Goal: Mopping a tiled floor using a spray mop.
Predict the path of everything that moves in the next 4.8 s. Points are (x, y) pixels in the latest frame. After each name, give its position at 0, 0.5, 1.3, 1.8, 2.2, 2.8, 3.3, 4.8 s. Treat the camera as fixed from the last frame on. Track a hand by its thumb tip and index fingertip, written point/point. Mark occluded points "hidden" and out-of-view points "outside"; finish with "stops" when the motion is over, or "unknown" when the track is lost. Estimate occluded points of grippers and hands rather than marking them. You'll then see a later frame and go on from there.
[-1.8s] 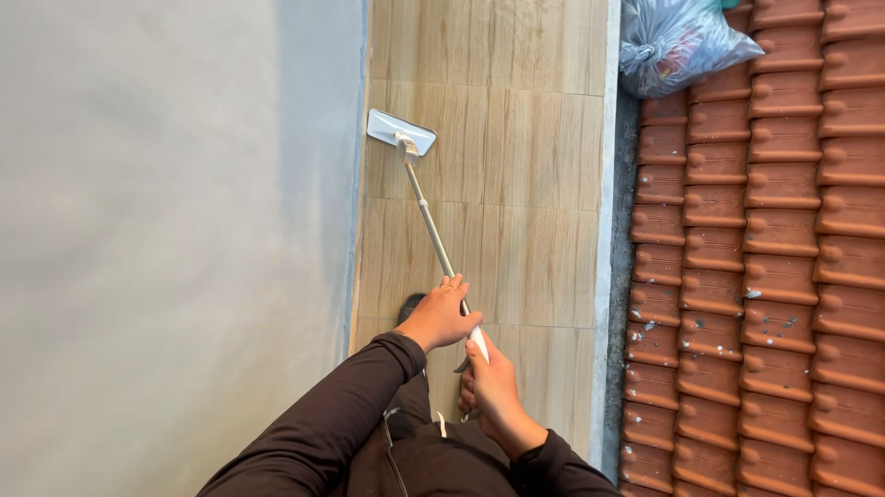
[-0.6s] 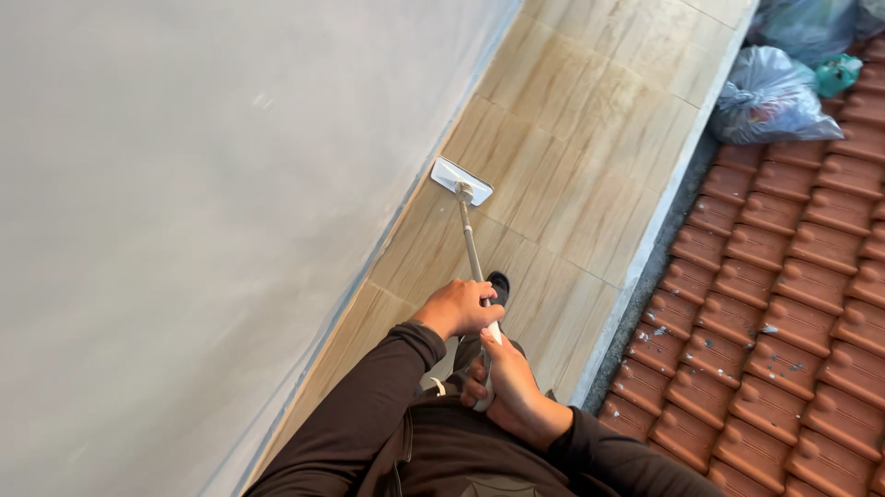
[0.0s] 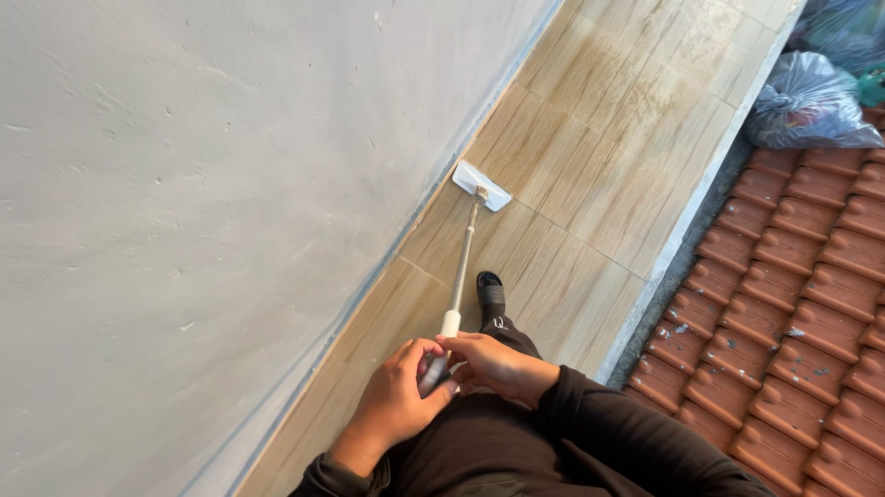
white flat spray mop: (466, 246) (475, 211) (482, 181) (527, 112) (526, 146) (406, 354) (478, 265) (426, 441)
left hand: (452, 377)/(437, 351) (447, 323)/(425, 314) (428, 324)/(409, 326) (498, 215)/(481, 223) (503, 252)/(491, 272) outside (409, 384)/(392, 410) outside
right hand: (444, 337)/(435, 351) (455, 309)/(425, 296) (434, 285)/(443, 281) (484, 207)/(490, 207) (487, 237)/(492, 227) (336, 484)/(336, 457) (429, 354)/(423, 344) outside

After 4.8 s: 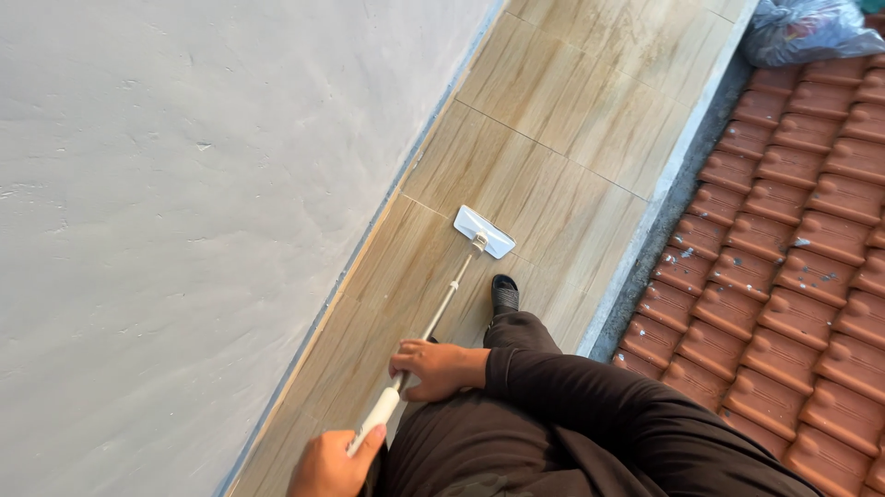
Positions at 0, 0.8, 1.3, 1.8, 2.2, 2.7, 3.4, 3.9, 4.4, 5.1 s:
white flat spray mop: (449, 294) (611, 117) (609, 158) (539, 322) (553, 319) (666, 203) (656, 273) (582, 393) (634, 338) (721, 248)
left hand: (382, 426)/(362, 456) (590, 206)/(573, 235) (569, 262)/(557, 291) (460, 465)/outside (479, 436)/(452, 467) (640, 314)/(615, 332) (616, 390)/(592, 418) outside (568, 484)/outside (679, 351)/(664, 380)
right hand: (407, 398)/(398, 378) (584, 203)/(580, 192) (571, 247)/(566, 238) (498, 436)/(486, 414) (496, 421)/(490, 396) (633, 296)/(622, 284) (621, 367)/(601, 355) outside (607, 453)/(601, 441) (674, 329)/(673, 320)

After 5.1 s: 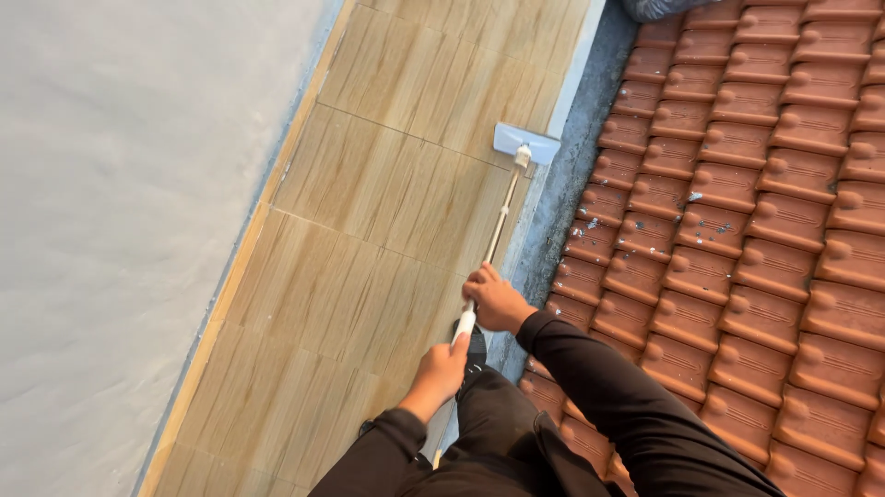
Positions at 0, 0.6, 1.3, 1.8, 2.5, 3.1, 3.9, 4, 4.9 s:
white flat spray mop: (502, 218) (353, 438) (322, 405) (400, 219) (261, 336) (200, 371) (252, 161) (205, 142) (75, 319)
left hand: (463, 334)/(459, 367) outside outside (328, 329)/(323, 352) (150, 489)/outside outside (135, 271)/(144, 302) (100, 267)/(115, 293) outside
right hand: (471, 310)/(468, 301) outside (258, 495)/(275, 485) (357, 309)/(367, 305) (202, 453)/(199, 436) (120, 495)/(136, 486) (197, 263)/(197, 255) (166, 257)/(166, 248) (21, 455)/(16, 444)

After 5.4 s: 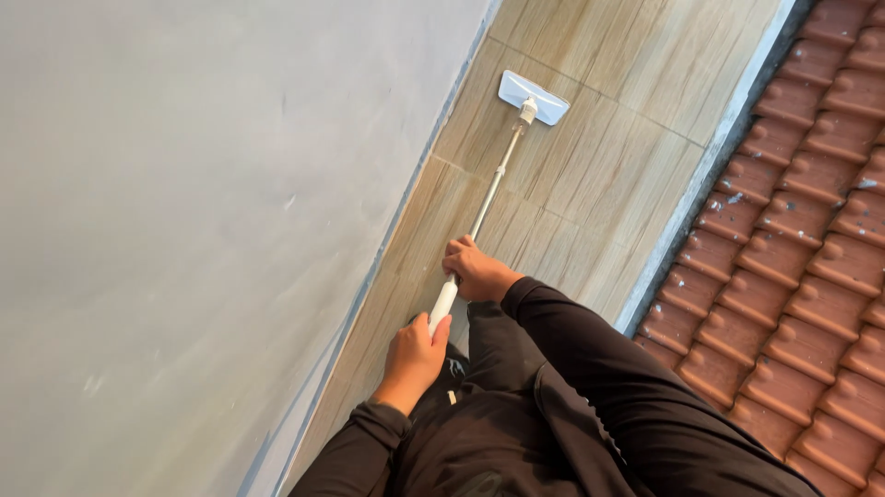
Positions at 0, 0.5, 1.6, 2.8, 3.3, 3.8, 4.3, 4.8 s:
white flat spray mop: (498, 178) (493, 102) (362, 343) (441, 293) (318, 482) outside (406, 347) (423, 354)
left hand: (447, 318)/(431, 332) (438, 238)/(423, 262) outside (384, 457)/(368, 476) outside outside (374, 485)/(364, 491) outside
right hand: (459, 282)/(453, 278) (442, 215)/(444, 209) (298, 459)/(297, 448) (397, 398)/(396, 395) outside outside (393, 413)/(387, 412) (397, 453)/(387, 446)

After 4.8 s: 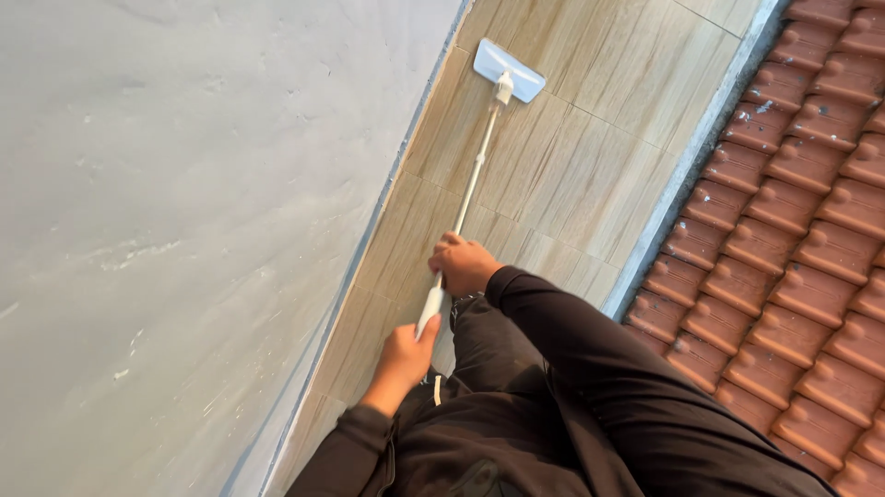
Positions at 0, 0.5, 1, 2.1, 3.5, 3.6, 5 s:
white flat spray mop: (478, 166) (398, 372) (424, 363) (553, 282) (688, 218) (679, 235) (718, 325)
left hand: (438, 318)/(424, 345) outside outside (504, 438)/(486, 457) (635, 343)/(612, 359) (627, 359)/(604, 376) (664, 453)/(641, 462)
right hand: (449, 281)/(439, 276) outside/(342, 480) (367, 492)/(360, 463) (504, 381)/(494, 370) (624, 305)/(619, 297) (614, 319)/(610, 312) (652, 410)/(644, 399)

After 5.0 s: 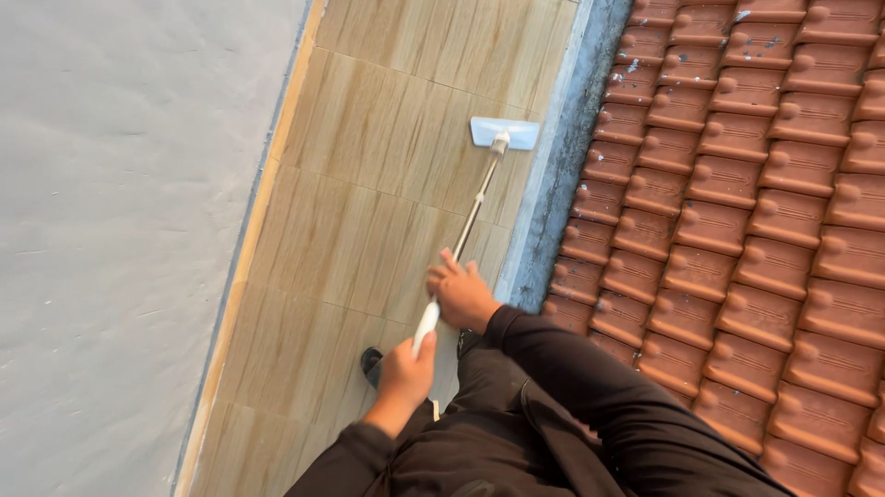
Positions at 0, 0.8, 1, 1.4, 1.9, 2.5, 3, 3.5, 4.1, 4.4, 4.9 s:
white flat spray mop: (477, 206) (448, 305) (404, 384) (422, 354) (509, 200) (461, 301) (360, 496) (378, 484) (424, 431) outside outside
left hand: (432, 336)/(425, 357) (382, 457)/(371, 484) outside outside (483, 333)/(471, 350) (401, 459)/(393, 480) outside outside outside outside outside
right hand: (443, 308)/(435, 298) (405, 424)/(394, 401) outside/(342, 491) (347, 452)/(360, 443) (466, 289)/(477, 289) (425, 400)/(415, 394) outside outside (405, 491)/(405, 485) outside outside

